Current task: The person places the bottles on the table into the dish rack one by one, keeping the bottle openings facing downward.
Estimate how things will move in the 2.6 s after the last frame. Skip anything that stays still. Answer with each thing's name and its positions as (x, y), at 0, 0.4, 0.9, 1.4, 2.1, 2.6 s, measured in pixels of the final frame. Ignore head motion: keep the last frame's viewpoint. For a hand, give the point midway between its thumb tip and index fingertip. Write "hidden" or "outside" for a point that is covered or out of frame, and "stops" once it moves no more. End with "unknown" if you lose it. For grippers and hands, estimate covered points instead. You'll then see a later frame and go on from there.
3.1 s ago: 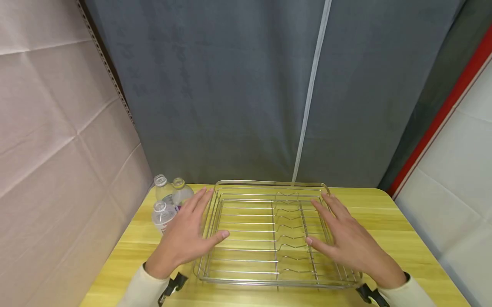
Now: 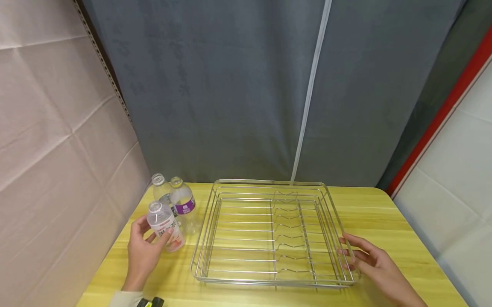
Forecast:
plastic bottle with pink and white label: (167, 227) (165, 227) (169, 224) (177, 217) (203, 216) (220, 219)
left hand: (157, 224) (156, 224) (163, 221) (175, 211) (209, 211) (226, 217)
right hand: (349, 248) (348, 246) (353, 242) (349, 226) (314, 214) (289, 215)

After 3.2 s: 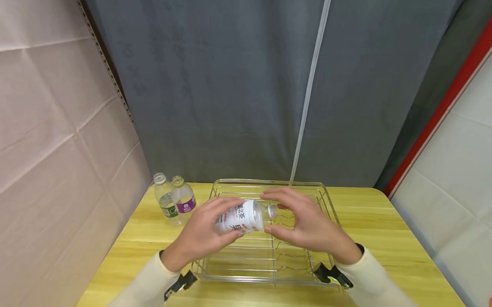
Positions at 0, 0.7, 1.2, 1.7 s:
plastic bottle with pink and white label: (238, 217) (242, 219) (241, 216) (247, 210)
left hand: (243, 221) (249, 221) (246, 218) (228, 201)
right hand: (263, 216) (252, 220) (257, 218) (268, 213)

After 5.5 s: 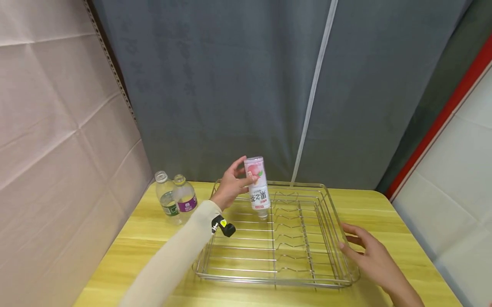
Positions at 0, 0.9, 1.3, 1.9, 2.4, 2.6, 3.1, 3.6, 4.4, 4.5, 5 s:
plastic bottle with pink and white label: (258, 185) (263, 192) (265, 196) stops
left hand: (250, 168) (258, 174) (260, 178) (262, 179) (263, 182) (262, 181) (257, 177) (250, 174) (226, 169) (219, 170) (189, 176)
right hand: (341, 235) (346, 245) stops

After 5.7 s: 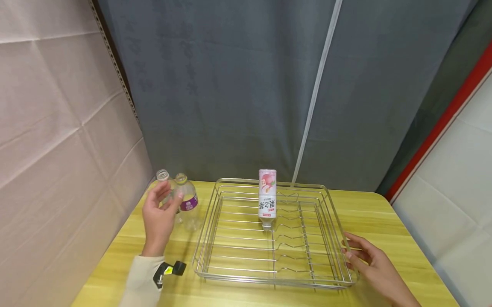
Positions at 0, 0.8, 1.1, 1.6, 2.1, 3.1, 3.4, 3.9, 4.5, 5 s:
clear plastic bottle with purple label: (188, 203) (188, 203) (188, 203) (188, 203) (186, 205) (177, 199) (183, 196) (211, 198) (244, 216) (261, 228)
left hand: (172, 189) (183, 200) (183, 201) (182, 202) (180, 203) (170, 194) (179, 189) (213, 195) (250, 217) (267, 229)
right hand: (346, 245) (346, 245) (346, 245) (347, 245) (346, 245) (364, 228) (359, 220) (331, 212) (294, 212) (275, 225)

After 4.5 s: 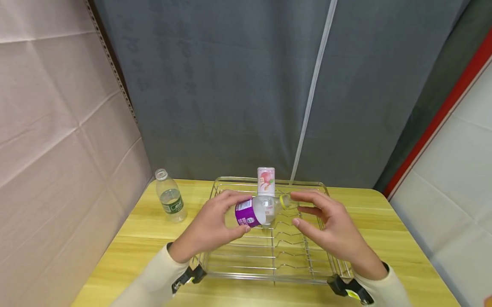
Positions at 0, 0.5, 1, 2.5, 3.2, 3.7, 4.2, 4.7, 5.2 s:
clear plastic bottle with purple label: (243, 213) (259, 225) (261, 224) (260, 201) (255, 206) (244, 200) (230, 194) (229, 188) (239, 187)
left hand: (249, 214) (266, 226) (268, 227) (223, 194) (223, 189) (215, 183) (206, 174) (213, 165) (231, 161)
right hand: (292, 209) (274, 222) (272, 226) (288, 214) (279, 223) (284, 223) (303, 218) (320, 221) (332, 231)

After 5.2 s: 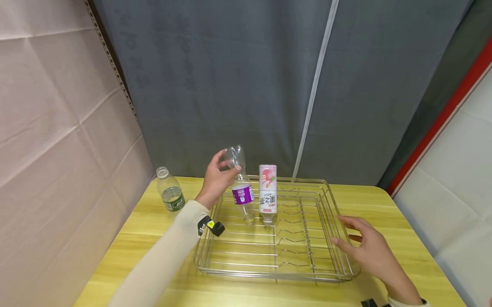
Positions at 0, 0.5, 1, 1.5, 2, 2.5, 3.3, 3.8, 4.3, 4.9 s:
clear plastic bottle with purple label: (241, 185) (246, 187) (249, 189) stops
left hand: (232, 159) (241, 161) (245, 164) (246, 165) (245, 166) (242, 165) (220, 162) (197, 172) (179, 183) (160, 188)
right hand: (335, 230) (344, 232) stops

